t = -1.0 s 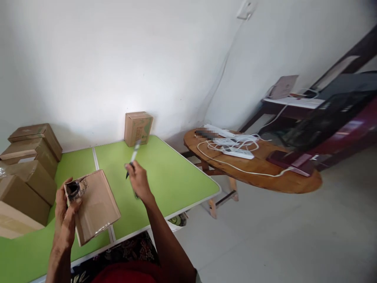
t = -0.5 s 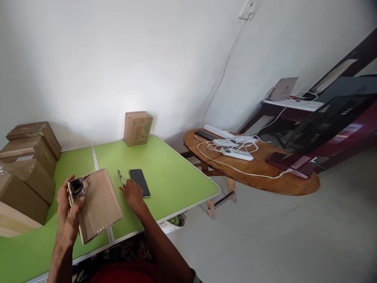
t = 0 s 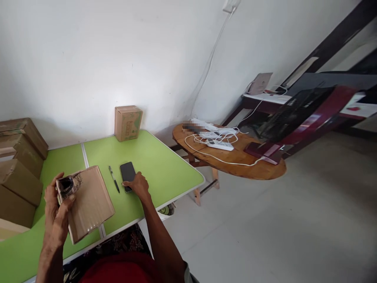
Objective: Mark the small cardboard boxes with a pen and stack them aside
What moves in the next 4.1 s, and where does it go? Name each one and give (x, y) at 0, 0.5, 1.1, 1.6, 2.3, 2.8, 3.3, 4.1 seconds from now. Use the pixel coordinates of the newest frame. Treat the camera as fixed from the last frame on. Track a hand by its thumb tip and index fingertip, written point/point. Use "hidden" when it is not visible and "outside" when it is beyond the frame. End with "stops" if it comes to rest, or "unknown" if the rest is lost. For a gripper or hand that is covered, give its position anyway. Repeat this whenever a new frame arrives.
smartphone: (128, 176) (127, 168) (74, 205) (72, 211) (128, 177) (141, 176) (139, 179) (139, 183)
small taped cardboard box with torn corner: (87, 203) (86, 204) (76, 220) (77, 221) (75, 211) (73, 211) (77, 218) outside
left hand: (71, 192)/(63, 175) (71, 193)/(62, 175) (62, 201)/(62, 185) (63, 201)/(64, 187) (59, 202)/(52, 183) (57, 203)/(51, 186) (56, 213)/(49, 195) outside
right hand: (124, 184)/(132, 178) (124, 178)/(121, 172) (70, 236)/(74, 203) (68, 243)/(70, 211) (128, 179)/(127, 177) (139, 173)/(142, 177) (141, 182)/(143, 183) outside/(20, 232)

